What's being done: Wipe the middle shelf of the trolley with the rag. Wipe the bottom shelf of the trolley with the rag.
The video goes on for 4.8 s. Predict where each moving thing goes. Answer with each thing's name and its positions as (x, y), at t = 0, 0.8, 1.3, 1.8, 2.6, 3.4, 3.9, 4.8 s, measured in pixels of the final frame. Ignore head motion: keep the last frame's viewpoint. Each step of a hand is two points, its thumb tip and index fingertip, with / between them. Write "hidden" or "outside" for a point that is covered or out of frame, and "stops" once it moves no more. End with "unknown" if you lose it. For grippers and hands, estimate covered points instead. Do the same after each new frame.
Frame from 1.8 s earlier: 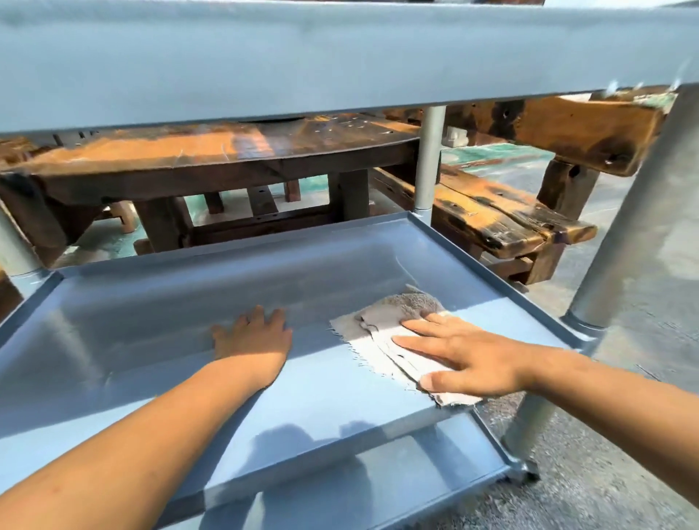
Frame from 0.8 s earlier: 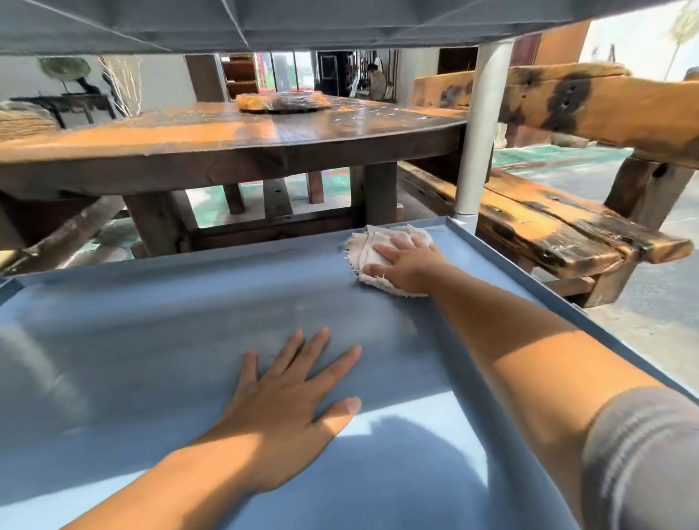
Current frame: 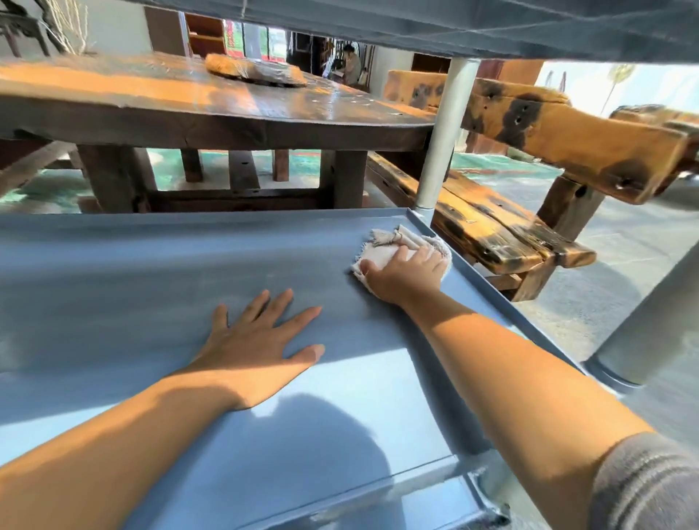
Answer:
white frayed rag: (400, 258) (505, 381) (547, 460) outside outside outside outside (137, 440)
left hand: (317, 344)/(316, 299) (309, 331)/(298, 295) (275, 338)/(276, 344) (187, 482)/(222, 470) outside outside outside outside
right hand: (364, 261)/(407, 248) (464, 387)/(533, 374) (504, 456)/(513, 458) outside outside outside outside (98, 452)/(118, 416)

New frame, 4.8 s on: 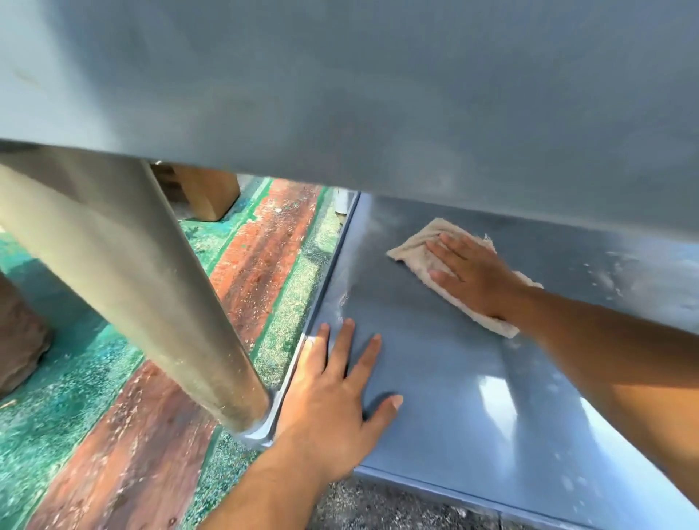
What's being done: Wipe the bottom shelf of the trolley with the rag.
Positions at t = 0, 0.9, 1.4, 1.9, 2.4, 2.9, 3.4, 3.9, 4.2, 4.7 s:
white frayed rag: (459, 273) (527, 427) (532, 374) (609, 290) outside (665, 450) (693, 451) outside outside outside
left hand: (398, 398)/(376, 329) (422, 388)/(393, 341) (476, 375)/(464, 345) (505, 410)/(484, 366) (534, 419)/(520, 355) (528, 416)/(517, 356) (583, 424)/(554, 381) (640, 469)/(610, 387) (645, 474)/(625, 397) (633, 465)/(609, 391)
right hand: (432, 267)/(427, 245) (544, 478)/(503, 415) (510, 416)/(484, 357) (574, 299)/(571, 265) (659, 314)/(659, 300) (687, 515)/(628, 449) (677, 496)/(630, 421) (693, 337)/(692, 301) outside outside

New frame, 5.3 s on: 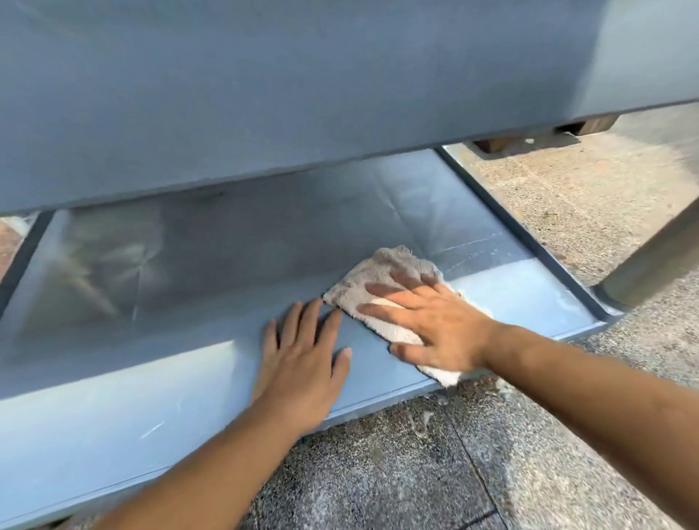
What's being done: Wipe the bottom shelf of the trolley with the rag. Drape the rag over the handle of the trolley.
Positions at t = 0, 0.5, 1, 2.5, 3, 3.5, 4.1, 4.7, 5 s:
white frayed rag: (399, 306) (470, 233) (533, 295) outside hidden hidden hidden hidden hidden
left hand: (348, 346)/(336, 309) (362, 355)/(343, 301) (345, 351)/(333, 301) outside unknown
right hand: (391, 346)/(362, 303) (426, 243)/(437, 213) (484, 296)/(526, 270) outside unknown

